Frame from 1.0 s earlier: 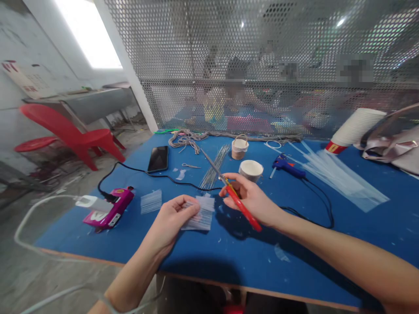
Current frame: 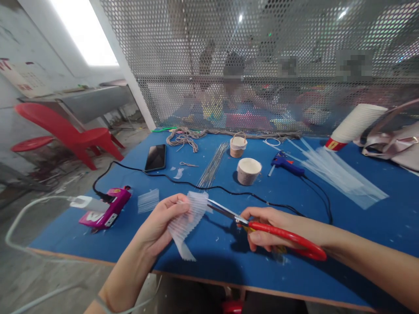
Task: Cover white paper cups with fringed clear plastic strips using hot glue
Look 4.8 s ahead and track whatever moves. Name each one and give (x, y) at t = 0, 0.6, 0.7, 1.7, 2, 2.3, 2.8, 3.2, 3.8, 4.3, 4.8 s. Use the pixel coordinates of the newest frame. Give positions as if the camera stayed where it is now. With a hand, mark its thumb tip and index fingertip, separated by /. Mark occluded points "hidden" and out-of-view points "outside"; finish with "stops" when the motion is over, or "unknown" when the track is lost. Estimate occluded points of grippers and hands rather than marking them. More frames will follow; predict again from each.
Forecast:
scissors with red and yellow handles: (254, 226) (249, 236) (248, 235) (248, 229) (250, 230) (251, 232) (252, 233) (252, 233) (249, 233) (247, 232) (256, 221)
large ribbed clear plastic sheet: (187, 224) (192, 230) (192, 230) (197, 231) (199, 234) (199, 232) (197, 233) (197, 235) (200, 240) (200, 240) (189, 220)
left hand: (194, 208)/(187, 209) (201, 212)/(195, 213) (202, 212)/(196, 212) (204, 210)/(197, 213) (206, 214)/(196, 219) (205, 213)/(196, 217) (204, 216)/(197, 213) (204, 218)/(197, 214) (211, 223)/(200, 214) (211, 222)/(201, 215) (196, 206)/(190, 202)
right hand: (248, 241)/(243, 234) (242, 265)/(241, 239) (241, 265)/(241, 238) (239, 249)/(245, 233) (241, 252)/(245, 236) (245, 255)/(242, 239) (248, 258)/(243, 240) (249, 254)/(246, 242) (244, 253)/(244, 242) (242, 248)/(244, 242) (258, 233)/(250, 216)

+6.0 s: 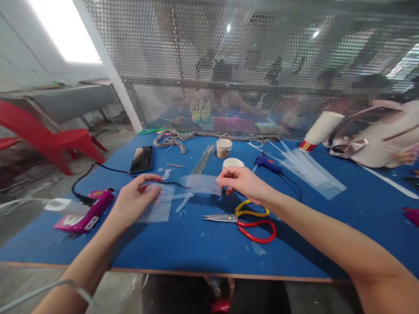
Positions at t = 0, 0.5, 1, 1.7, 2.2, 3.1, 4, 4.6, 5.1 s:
large ribbed clear plastic sheet: (156, 204) (147, 200) stops
short fringed clear plastic strip: (202, 184) (241, 188) (246, 200) (238, 182) (221, 137) (248, 178) (240, 174) (236, 172) (239, 179)
short white paper cup: (232, 166) (232, 166) (232, 166) (232, 166) (233, 168) (240, 173) stops
right hand: (217, 182)/(220, 183) (247, 180)/(251, 178) (252, 190)/(250, 183) (245, 174)/(243, 175) (244, 171)/(239, 170) (253, 183)/(253, 179) (250, 172)/(248, 176) (250, 172)/(250, 178) (253, 173)/(253, 178)

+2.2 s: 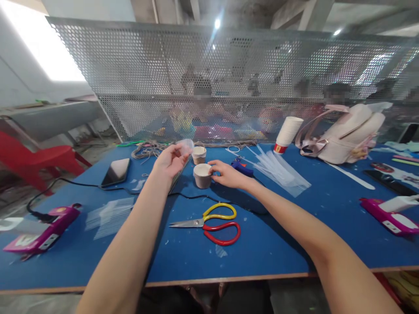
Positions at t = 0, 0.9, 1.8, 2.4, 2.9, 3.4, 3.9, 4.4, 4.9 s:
short fringed clear plastic strip: (185, 147) (211, 184) (207, 181) (204, 179) (206, 186) (207, 188) (208, 189) (209, 195) (213, 195)
left hand: (183, 148)/(181, 145) (205, 181)/(204, 181) (199, 178)/(199, 179) (197, 171)/(197, 175) (197, 180)/(196, 186) (199, 186)/(197, 190) (199, 186)/(196, 187) (201, 193)/(197, 191) (200, 192)/(196, 189)
right hand: (214, 177)/(208, 177) (214, 188)/(217, 185) (216, 178)/(216, 182) (215, 178)/(217, 184) (220, 179)/(221, 184) (221, 181)/(223, 185) (220, 184)/(223, 188) unknown

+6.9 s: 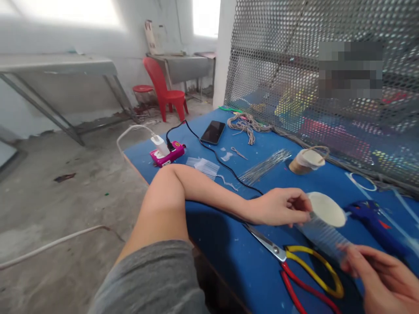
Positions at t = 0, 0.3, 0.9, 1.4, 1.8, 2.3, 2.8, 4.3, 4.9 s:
short fringed clear plastic strip: (324, 237) (324, 239) (322, 225) (330, 230) (343, 229) (333, 220) (338, 219) (332, 217) (331, 218)
left hand: (316, 223)/(310, 213) (316, 225)/(310, 215) (308, 212)/(306, 214) (322, 222)/(312, 216) (338, 219)/(324, 206) (324, 210)/(310, 201) (315, 207)/(310, 202) (315, 201)/(315, 203) (314, 200)/(317, 204)

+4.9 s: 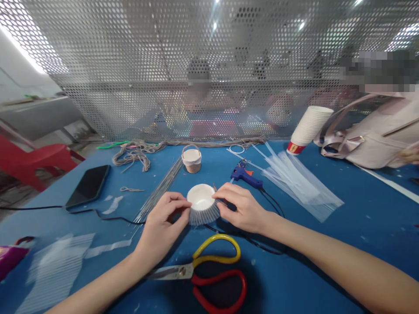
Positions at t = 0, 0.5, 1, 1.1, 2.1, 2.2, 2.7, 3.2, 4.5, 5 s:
short fringed clear plastic strip: (204, 215) (204, 212) (204, 211) (204, 210) (207, 212) (206, 211) (204, 211) hidden (207, 203) (204, 205)
short white paper cup: (202, 202) (202, 201) (203, 199) (203, 199) (207, 200) (206, 201) (204, 200) (204, 188) (207, 195) (207, 198)
left hand: (188, 209)/(193, 209) (192, 212)/(194, 210) (192, 211)/(194, 209) (194, 211)/(195, 209) (201, 217)/(203, 206) (200, 218)/(202, 203) (198, 210)/(203, 197) (206, 212)/(215, 209) (218, 198)/(226, 197) unknown
right hand: (217, 204)/(211, 201) (215, 203)/(214, 202) (216, 201)/(212, 201) (216, 200)/(211, 200) (222, 196)/(213, 198) (222, 196)/(213, 198) (219, 198)/(214, 199) (213, 201)/(214, 199) (219, 199)/(220, 202) (218, 202)/(222, 202)

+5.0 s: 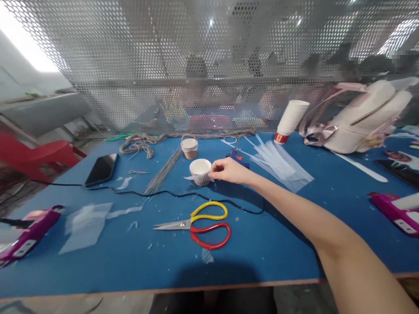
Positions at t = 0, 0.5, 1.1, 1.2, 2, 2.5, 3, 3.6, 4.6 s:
short fringed clear plastic strip: (199, 179) (197, 179) (196, 175) (191, 171) (196, 178) (198, 184) (197, 183) (191, 186) (190, 180)
right hand: (210, 176)/(213, 177) (214, 171)/(214, 169) (211, 169)/(206, 166) (213, 171)/(205, 168) (210, 165)/(207, 165) (207, 178)/(209, 178) (208, 179)/(211, 178) (206, 186)/(208, 187) (209, 184)/(201, 183)

